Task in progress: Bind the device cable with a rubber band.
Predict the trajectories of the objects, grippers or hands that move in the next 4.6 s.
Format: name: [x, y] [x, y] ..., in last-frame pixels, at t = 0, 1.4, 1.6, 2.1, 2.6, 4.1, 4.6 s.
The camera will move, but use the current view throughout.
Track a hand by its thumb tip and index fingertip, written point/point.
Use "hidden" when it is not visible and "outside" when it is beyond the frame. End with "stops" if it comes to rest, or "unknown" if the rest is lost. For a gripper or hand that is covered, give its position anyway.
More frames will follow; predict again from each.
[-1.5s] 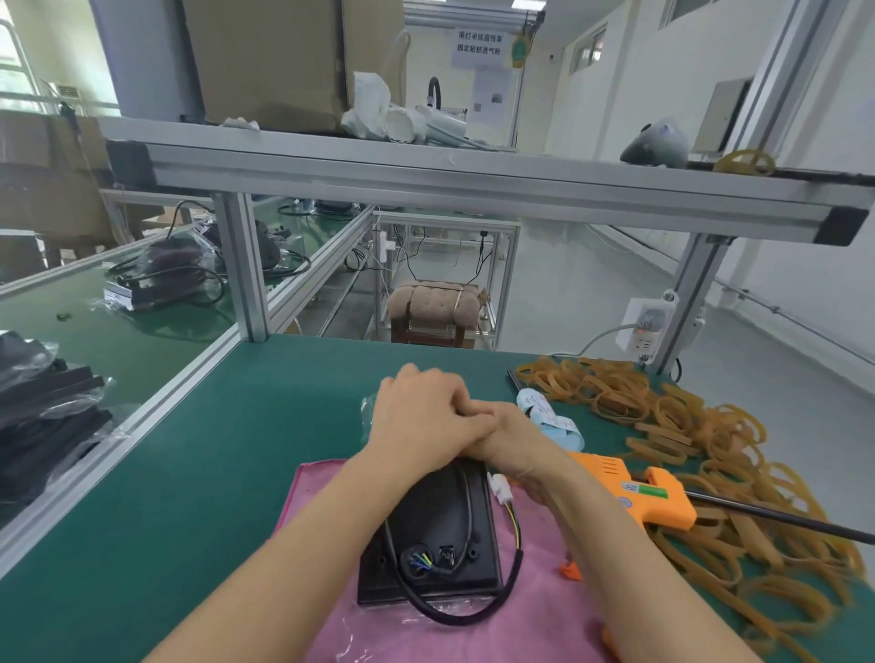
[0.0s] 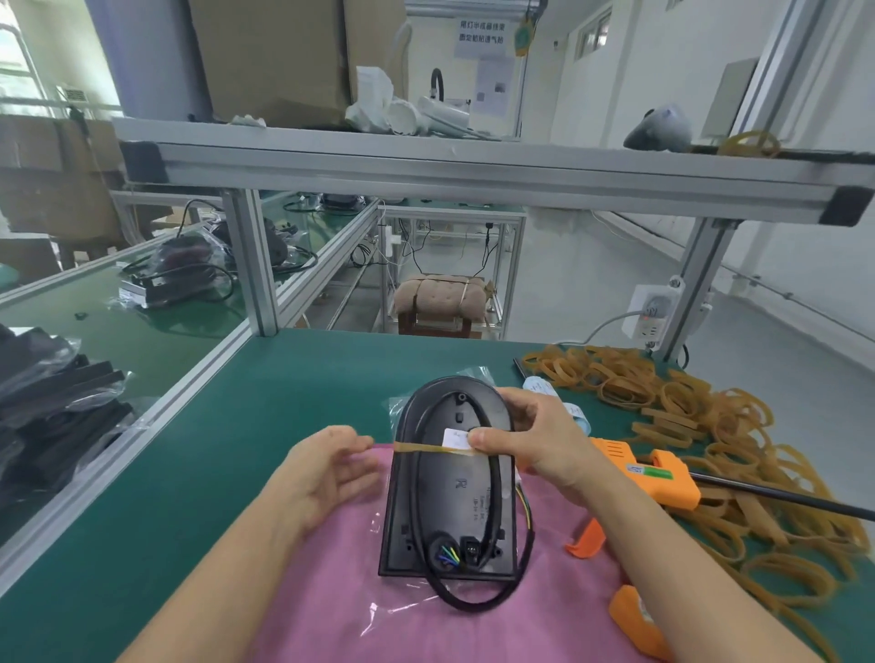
black device with cable: [451, 485] [444, 485] [444, 488] [451, 488] [472, 503] [452, 474] [414, 455]
tan rubber band: [435, 448] [425, 451] [419, 455] [428, 460] [447, 457] [442, 433] [395, 415]
left hand: [372, 443]/[363, 436] [428, 456]/[421, 436] [389, 394]/[410, 402] [388, 387]/[398, 387] [336, 248]/[353, 273] [450, 485]/[429, 458] [418, 449]/[399, 446]
right hand: [469, 439]/[462, 405] [453, 438]/[454, 438] [438, 445]/[447, 427] [446, 456]/[450, 426] [468, 453]/[468, 444] [610, 390]/[603, 399] [558, 499]/[554, 457]

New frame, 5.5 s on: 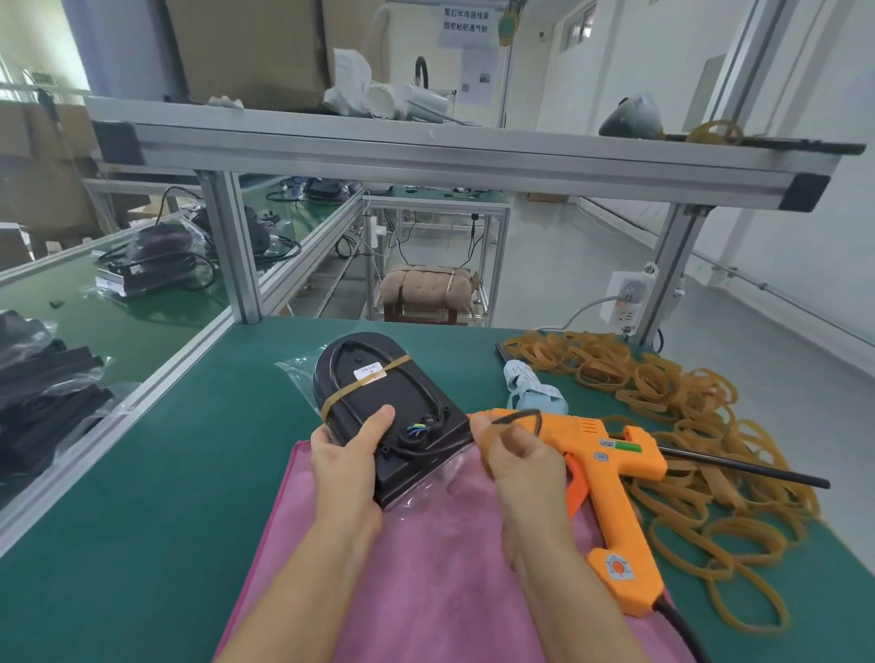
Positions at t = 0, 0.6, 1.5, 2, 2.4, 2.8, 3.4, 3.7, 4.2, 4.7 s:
black device with cable: [391, 414] [441, 412] [446, 423] [454, 420] [467, 387] [482, 383] [494, 412] [509, 393] [487, 421] [486, 413]
tan rubber band: [365, 380] [428, 378] [446, 385] [462, 386] [486, 370] [504, 358] [487, 375] [499, 352] [474, 374] [464, 361]
tan rubber band: hidden [510, 396] hidden hidden [490, 426] [466, 434] [486, 451] [488, 433] [472, 455] [478, 414]
left hand: [393, 406]/[362, 410] [438, 429]/[420, 398] [469, 488]/[436, 395] [470, 494]/[421, 393] [458, 429]/[460, 449] [437, 444]/[440, 412] [428, 501]/[437, 461] [430, 505]/[469, 483] [394, 417]/[422, 435] [399, 418]/[383, 433]
right hand: [469, 414]/[460, 438] [482, 397]/[480, 392] [472, 417]/[460, 445] [455, 437]/[446, 450] [443, 418]/[444, 431] [463, 407]/[467, 417] [506, 449]/[514, 444] [535, 434]/[528, 420] [507, 462]/[487, 462] [515, 432]/[496, 422]

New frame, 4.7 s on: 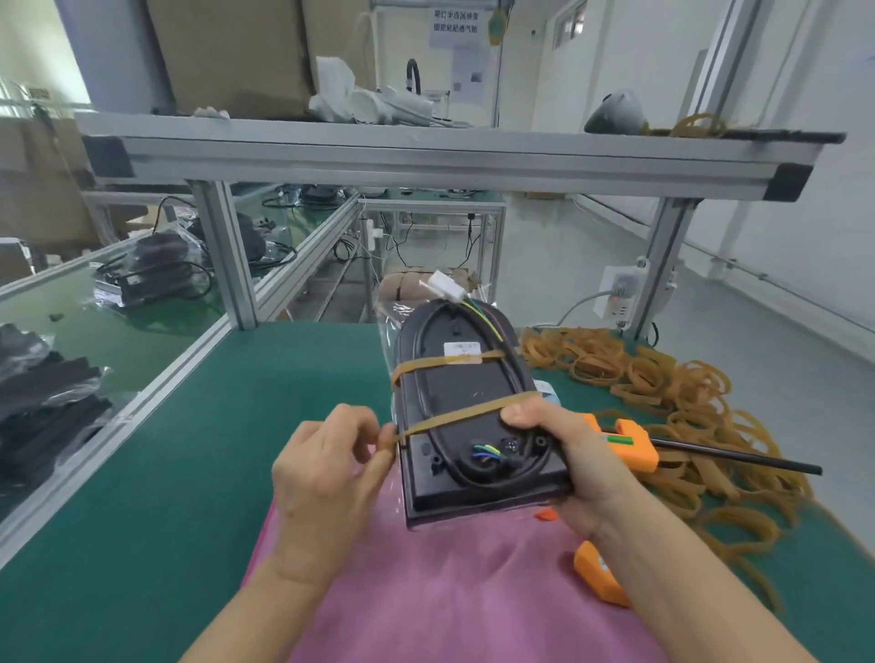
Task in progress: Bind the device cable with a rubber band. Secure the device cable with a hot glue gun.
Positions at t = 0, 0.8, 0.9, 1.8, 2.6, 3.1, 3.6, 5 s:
black device with cable: [473, 410] [451, 457] [452, 469] [441, 487] [438, 467] stops
tan rubber band: [450, 360] [436, 411] [438, 423] [429, 440] [426, 426] stops
tan rubber band: [465, 411] [465, 442] [465, 455] [452, 470] [446, 456] [448, 456] [436, 454] [429, 453]
orange hot glue gun: [615, 447] [615, 447] [615, 447] [592, 432] [560, 363] [568, 385] [569, 395] [553, 416]
left hand: [387, 417]/[371, 433] [445, 439]/[445, 432] [452, 454]/[447, 442] [438, 464]/[441, 461] [421, 437]/[424, 437] [421, 436]/[426, 438] [419, 434]/[419, 438] [417, 434]/[419, 427]
right hand: [500, 428]/[484, 418] [464, 450]/[461, 449] [467, 460]/[463, 464] [576, 489]/[607, 495] [584, 413]/[550, 393] [581, 403]/[561, 401] [574, 390]/[557, 394] [565, 401]/[546, 401]

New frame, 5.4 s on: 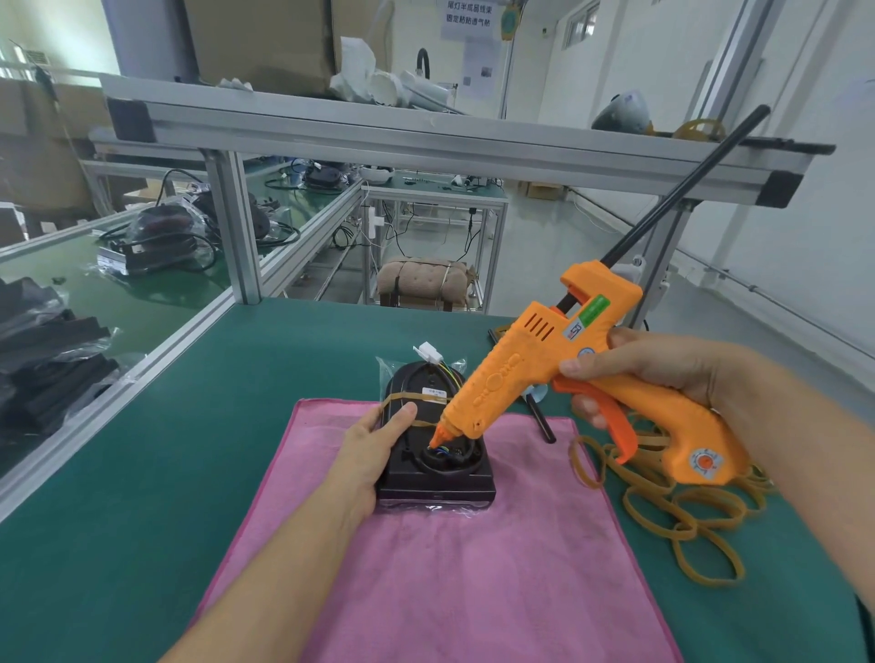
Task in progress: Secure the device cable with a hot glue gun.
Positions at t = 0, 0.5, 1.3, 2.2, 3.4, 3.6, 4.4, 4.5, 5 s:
right hand: [560, 376]/[538, 374] [573, 381]/[557, 382] [566, 377]/[547, 374] [569, 378]/[550, 378] [553, 370]/[542, 373] [556, 372]/[544, 376] [557, 373]/[546, 379] stops

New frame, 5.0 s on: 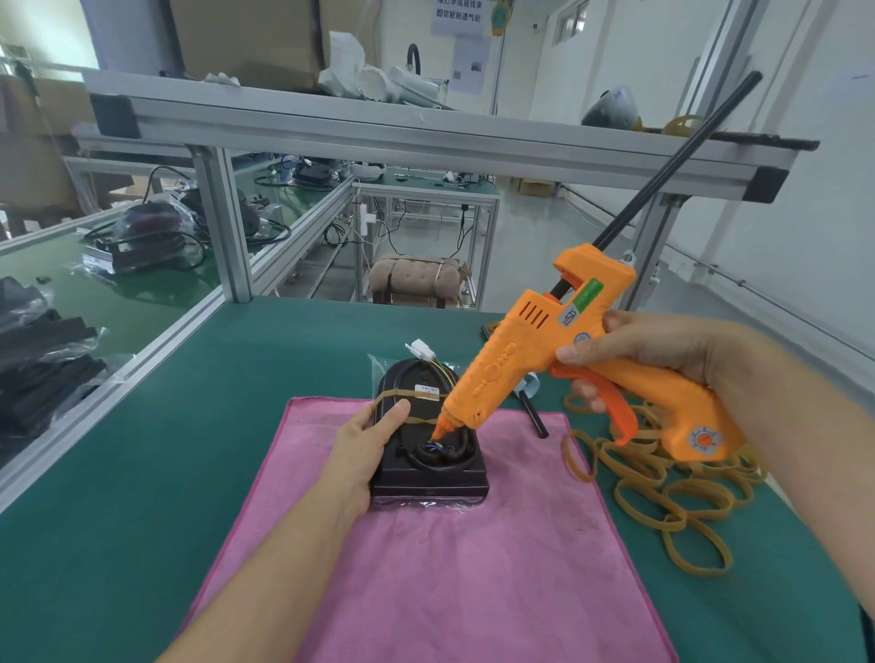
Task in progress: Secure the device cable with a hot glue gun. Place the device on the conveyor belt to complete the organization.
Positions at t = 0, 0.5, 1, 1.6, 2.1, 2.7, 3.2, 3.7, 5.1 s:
black device with cable: [428, 433] [427, 432] [428, 433] [426, 433] [426, 433] [408, 415] [422, 420] [390, 400] outside
tan rubber band: [413, 394] [412, 394] [414, 395] [414, 394] [414, 394] [393, 376] [412, 385] [379, 363] outside
tan rubber band: [421, 421] [419, 420] [426, 421] [427, 420] [416, 421] [437, 401] [429, 418] [399, 394] outside
orange hot glue gun: [562, 332] [555, 336] [571, 344] [580, 351] [574, 345] [533, 387] [526, 412] [514, 405] hidden
left hand: [410, 404]/[413, 399] [411, 404]/[410, 397] [411, 403]/[412, 399] [409, 402]/[410, 398] [409, 404]/[412, 397] [376, 405]/[379, 390] [397, 409]/[395, 388] [366, 391]/[369, 374] outside
right hand: [555, 367]/[543, 373] [548, 367]/[536, 373] [564, 375]/[547, 377] [569, 380]/[547, 381] [561, 370]/[542, 374] [510, 381]/[501, 413] [509, 405]/[530, 443] [408, 390]/[413, 364] outside

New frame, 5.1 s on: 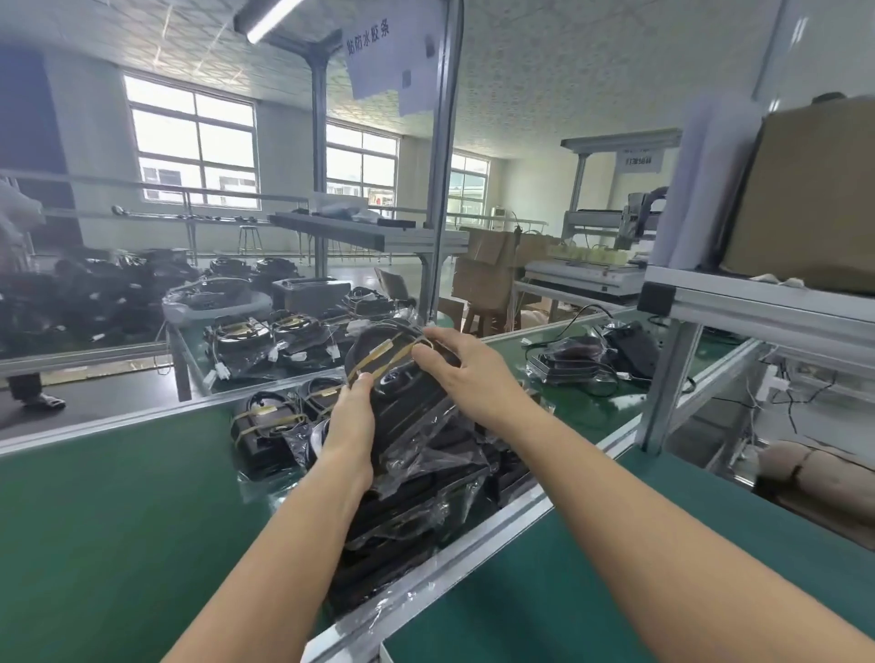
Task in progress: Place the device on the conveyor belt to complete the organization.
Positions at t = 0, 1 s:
left hand: [368, 372]/[376, 375] [359, 366]/[363, 362]
right hand: [414, 343]/[423, 325] [417, 370]/[420, 333]

